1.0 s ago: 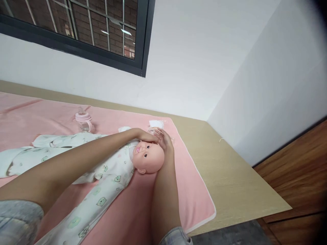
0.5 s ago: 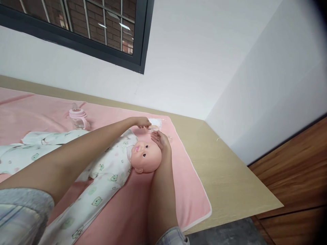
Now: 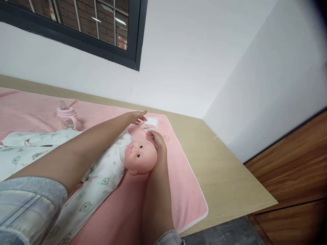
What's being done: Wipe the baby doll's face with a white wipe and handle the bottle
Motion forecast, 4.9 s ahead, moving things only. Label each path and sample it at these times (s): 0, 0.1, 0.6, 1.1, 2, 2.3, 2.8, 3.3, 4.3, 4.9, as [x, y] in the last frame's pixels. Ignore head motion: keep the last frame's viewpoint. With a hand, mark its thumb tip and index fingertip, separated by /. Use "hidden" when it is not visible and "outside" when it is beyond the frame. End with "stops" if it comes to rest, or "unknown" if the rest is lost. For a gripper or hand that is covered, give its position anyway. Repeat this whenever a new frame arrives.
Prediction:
white wipe: [152, 121] [152, 121] [140, 113] [131, 127] [113, 134] [109, 140] [123, 154] [125, 153] [125, 148] [126, 149]
left hand: [150, 112]/[147, 120] [151, 111]/[147, 118] [142, 112]/[139, 105] [130, 125]/[134, 114] [112, 130]/[114, 129] [114, 132]/[115, 132] [126, 152]/[129, 153] [125, 151]/[130, 153] [126, 146]/[130, 148] [130, 143]/[133, 146]
right hand: [151, 131]/[148, 132] [151, 131]/[149, 132] [153, 130]/[152, 130] [138, 128]/[136, 124] [116, 130]/[117, 132] [129, 127]/[128, 124] [146, 135]/[145, 135] stops

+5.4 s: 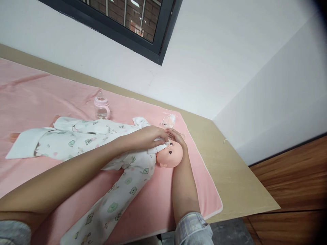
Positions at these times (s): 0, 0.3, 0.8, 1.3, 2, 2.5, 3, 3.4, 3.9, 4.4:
white wipe: [158, 147] [159, 147] [158, 144] [157, 149] [157, 145] [158, 142] [159, 146] [160, 146] [160, 144] [154, 131]
left hand: [163, 142]/[167, 145] [164, 142]/[168, 144] [164, 138]/[166, 140] [160, 146]/[163, 148] [158, 142]/[159, 145] [160, 140]/[164, 141] [162, 142]/[167, 143] [162, 142]/[167, 144] [163, 139]/[167, 139] [155, 126]/[160, 124]
right hand: [169, 129]/[168, 129] [169, 129]/[168, 129] [169, 129]/[168, 129] [168, 129]/[168, 129] [169, 129]/[168, 129] [169, 129]/[169, 129] [168, 129]/[168, 129] [169, 129]/[168, 129] [169, 129]/[168, 129] [173, 120]/[166, 121]

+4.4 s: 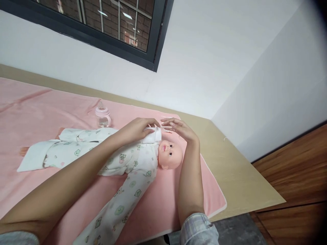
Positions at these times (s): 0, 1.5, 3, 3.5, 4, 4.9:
white wipe: [154, 135] hidden [167, 124] stops
baby bottle with pink handles: [103, 116] hidden hidden [104, 112] [138, 115] [148, 117]
clear plastic bottle cap: hidden hidden [181, 137] [182, 138] [175, 110] [156, 111]
left hand: [154, 130]/[159, 128] [136, 107]/[136, 104] unknown

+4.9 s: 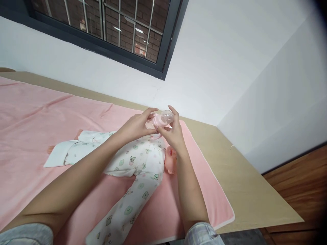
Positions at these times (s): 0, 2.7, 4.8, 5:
baby bottle with pink handles: [157, 122] [190, 140] stops
clear plastic bottle cap: [167, 117] [196, 134] stops
right hand: [154, 125]/[168, 106] [197, 147]/[200, 145] [190, 135]/[199, 133] [190, 135]/[199, 133]

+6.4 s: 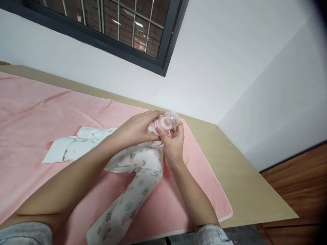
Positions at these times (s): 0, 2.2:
baby bottle with pink handles: [160, 125] [119, 117]
clear plastic bottle cap: [172, 120] [118, 107]
left hand: [162, 134]/[167, 117] [130, 108]/[111, 93]
right hand: [159, 127]/[169, 118] [188, 136]/[190, 132]

